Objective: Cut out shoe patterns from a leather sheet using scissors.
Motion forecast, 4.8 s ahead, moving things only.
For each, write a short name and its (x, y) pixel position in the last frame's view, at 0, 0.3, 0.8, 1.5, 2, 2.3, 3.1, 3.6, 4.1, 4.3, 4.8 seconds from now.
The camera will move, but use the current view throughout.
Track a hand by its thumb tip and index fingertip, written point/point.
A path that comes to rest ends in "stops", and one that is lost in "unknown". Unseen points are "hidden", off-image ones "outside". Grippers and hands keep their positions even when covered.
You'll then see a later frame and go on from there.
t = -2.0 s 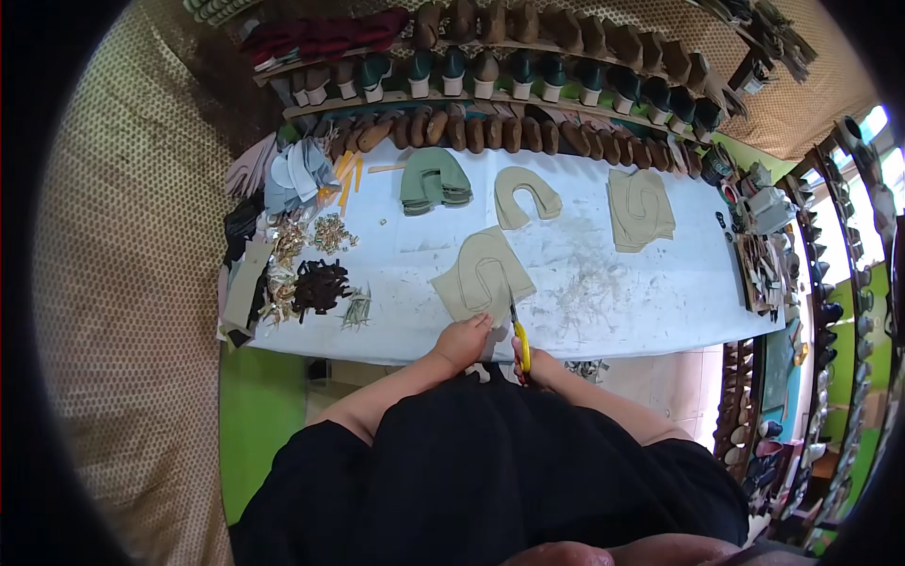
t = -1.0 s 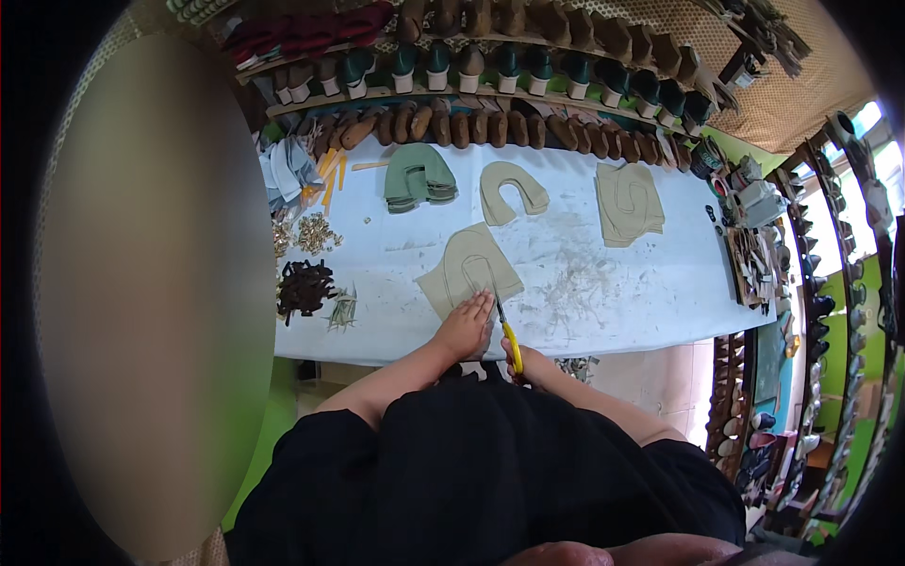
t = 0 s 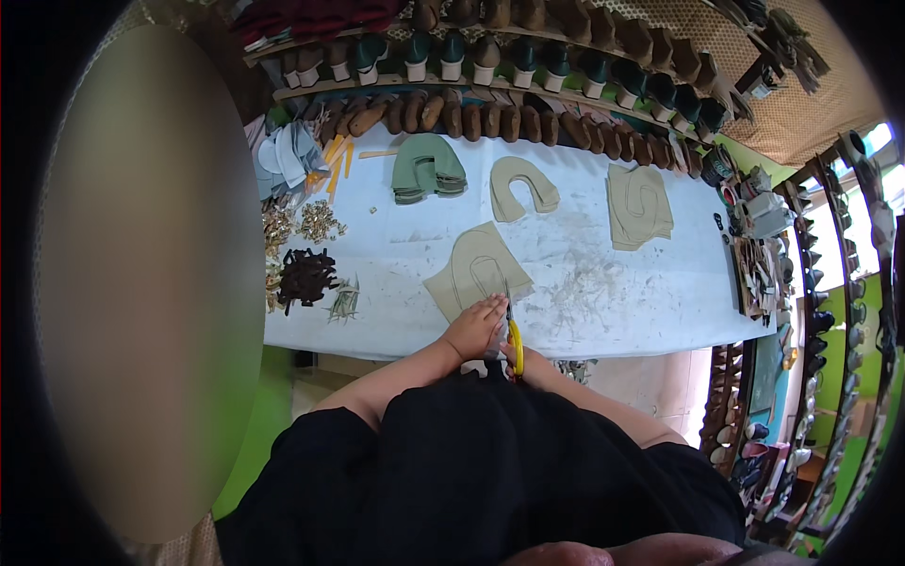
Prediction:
beige leather sheet with traced pattern: (479, 273) (478, 273) (476, 276) (473, 281) (475, 284) (473, 285) (470, 289) (469, 292) (465, 296) stops
right hand: (502, 341)/(505, 363) (502, 347)/(511, 366) (513, 332)/(516, 364) (510, 330)/(519, 360) (510, 329)/(520, 353) (506, 334)/(515, 359) (507, 327)/(522, 351) (506, 325)/(521, 346) (507, 327)/(523, 349) (514, 325)/(530, 344) (521, 325)/(537, 338)

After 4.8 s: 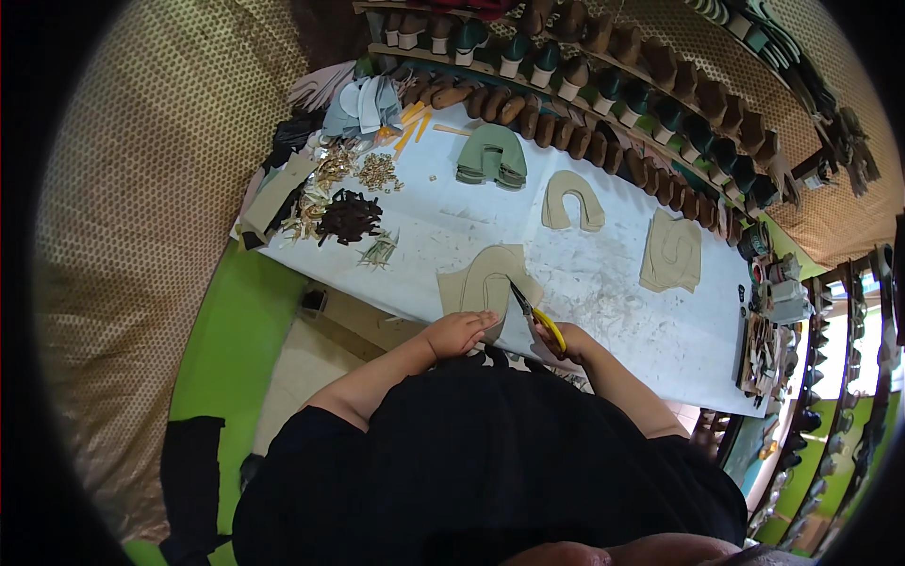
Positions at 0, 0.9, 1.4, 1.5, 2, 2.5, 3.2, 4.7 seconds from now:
yellow-handled scissors: (534, 313) (558, 275) (542, 326) (541, 328) (538, 340) (535, 332) (540, 330) (547, 324)
beige leather sheet with traced pattern: (489, 284) (496, 230) (496, 274) (496, 277) (499, 279) (496, 281) hidden (494, 281)
left hand: (480, 335)/(497, 320) (451, 222)/(458, 215) (444, 300)/(446, 299) (445, 307)/(446, 304) (505, 326)/(510, 286) (500, 317)/(502, 283) unknown
right hand: (535, 325)/(545, 342) (555, 291)/(566, 309) (538, 340)/(553, 357) (538, 343)/(547, 362) (535, 351)/(534, 373) (531, 344)/(532, 363) (535, 347)/(544, 366) (550, 337)/(558, 357)

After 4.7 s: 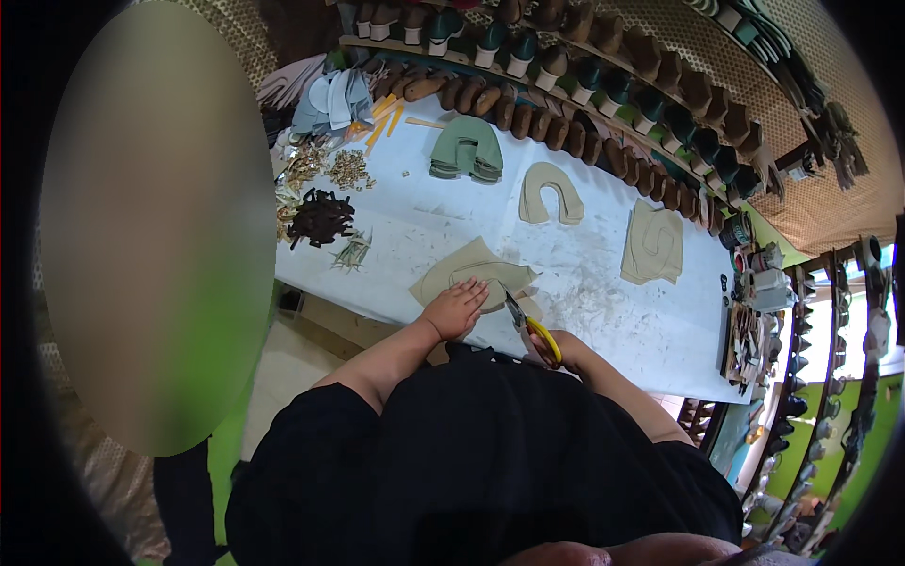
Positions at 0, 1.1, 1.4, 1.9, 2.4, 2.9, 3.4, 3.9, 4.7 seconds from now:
yellow-handled scissors: (527, 321) (478, 324) (473, 319) (483, 320) (482, 319) (476, 315) (476, 314) (489, 313) (521, 239)
beige leather sheet with traced pattern: (472, 279) (432, 271) (429, 269) (430, 269) (430, 269) (434, 271) (434, 271) (433, 272) (490, 188)
left hand: (476, 312)/(487, 290) (412, 300)/(419, 278) (438, 303)/(431, 267) (449, 310)/(443, 277) (451, 299)/(451, 282) (453, 302)/(454, 287) (451, 300)/(454, 287) (450, 306)/(455, 291) (468, 184)/(479, 174)
right hand: (531, 335)/(540, 354) (471, 336)/(488, 356) (469, 326)/(486, 348) (480, 320)/(487, 348) (482, 319)/(490, 348) (470, 315)/(475, 347) (469, 316)/(475, 344) (484, 318)/(498, 338) (518, 240)/(527, 275)

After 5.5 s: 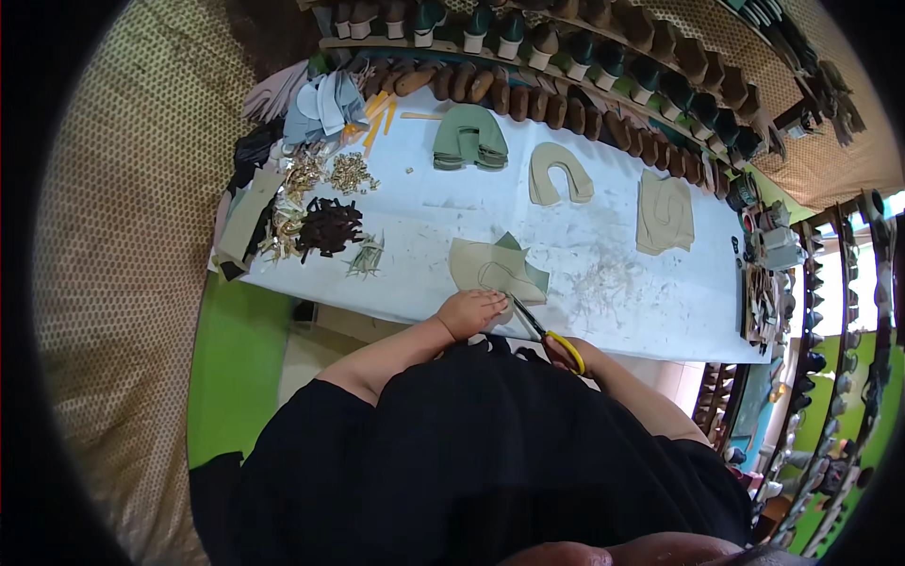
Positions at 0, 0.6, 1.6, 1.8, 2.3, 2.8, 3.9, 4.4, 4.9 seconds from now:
yellow-handled scissors: (544, 333) (554, 326) (549, 314) (547, 315) (542, 314) (542, 312) (535, 317) (529, 314) (524, 313)
beige leather sheet with traced pattern: (493, 275) (492, 281) (496, 282) (496, 283) (496, 283) (496, 283) (494, 287) stops
right hand: (546, 337)/(553, 358) (553, 333)/(573, 343) (547, 321)/(568, 333) (547, 323)/(568, 335) (543, 317)/(560, 335) (540, 315)/(561, 336) (532, 322)/(557, 335) (530, 315)/(553, 338) (524, 317)/(552, 334)

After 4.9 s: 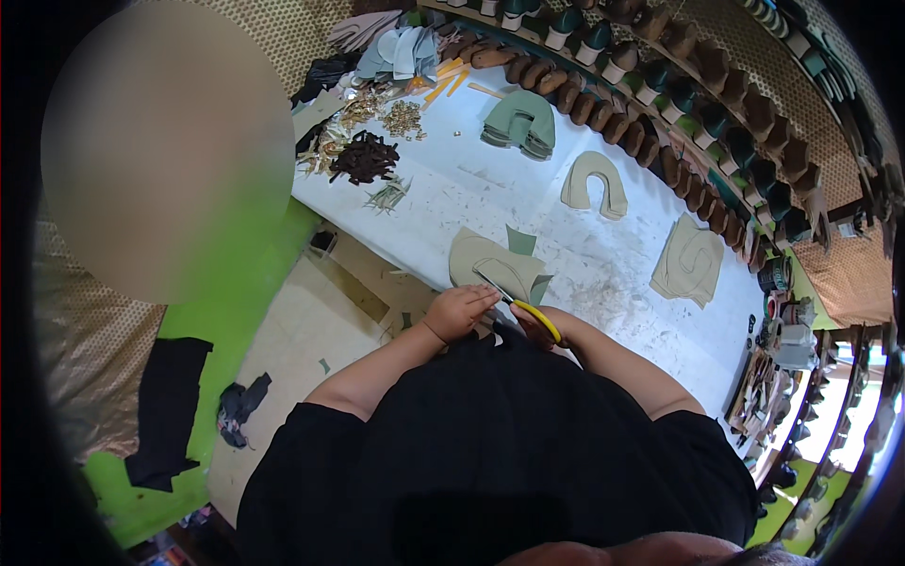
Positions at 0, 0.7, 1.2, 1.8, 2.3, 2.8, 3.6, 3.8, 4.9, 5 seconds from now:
yellow-handled scissors: (513, 300) (510, 297) (511, 298) (533, 308) (633, 290) (566, 304) (489, 319) (488, 318) (503, 307) (504, 306)
beige leather sheet with traced pattern: (493, 269) (491, 268) (491, 269) (499, 284) (569, 222) (531, 256) (494, 268) stops
left hand: (485, 307)/(498, 295) (484, 306)/(496, 295) (485, 309)/(497, 297) (440, 229)/(431, 235) (563, 198)/(564, 181) (492, 234)/(499, 213) (457, 281)/(473, 245) (458, 282)/(473, 243) (453, 283)/(472, 258) (453, 284)/(471, 258)
right hand: (512, 303)/(534, 332) (507, 299)/(529, 327) (506, 302)/(519, 330) (530, 312)/(551, 332) (628, 306)/(640, 319) (558, 313)/(577, 331) (483, 320)/(490, 351) (481, 321)/(486, 349) (500, 307)/(514, 342) (502, 305)/(517, 340)

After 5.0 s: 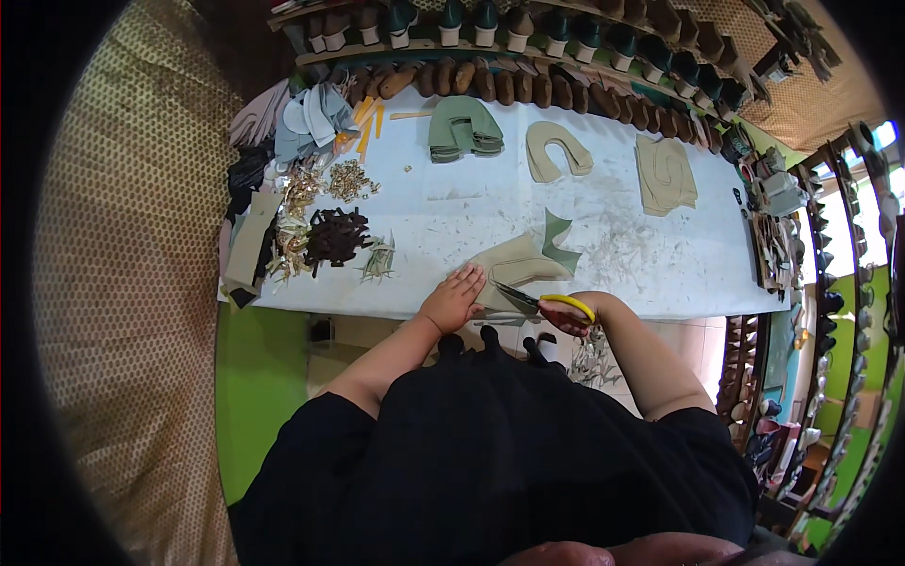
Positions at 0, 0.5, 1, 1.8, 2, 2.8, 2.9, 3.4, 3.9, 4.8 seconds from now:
yellow-handled scissors: (540, 301) (542, 314) (545, 308) (542, 320) (530, 319) (521, 329) (522, 329) (521, 333) (512, 328) (516, 325)
left hand: (481, 308)/(484, 275) (477, 313)/(497, 296) (502, 314)/(501, 296) (485, 319)/(495, 310) (485, 322)/(496, 313) (464, 310)/(472, 271) (467, 316)/(473, 275) (473, 318)/(482, 287) (476, 317)/(486, 295) (481, 322)/(489, 301)
right hand: (539, 302)/(567, 324) (547, 301)/(548, 337) (549, 297)/(552, 331) (541, 319)/(561, 341) (530, 318)/(548, 338) (513, 324)/(531, 353) (512, 327)/(528, 355) (513, 331)/(520, 358) (506, 329)/(511, 353) (507, 328)/(518, 341)

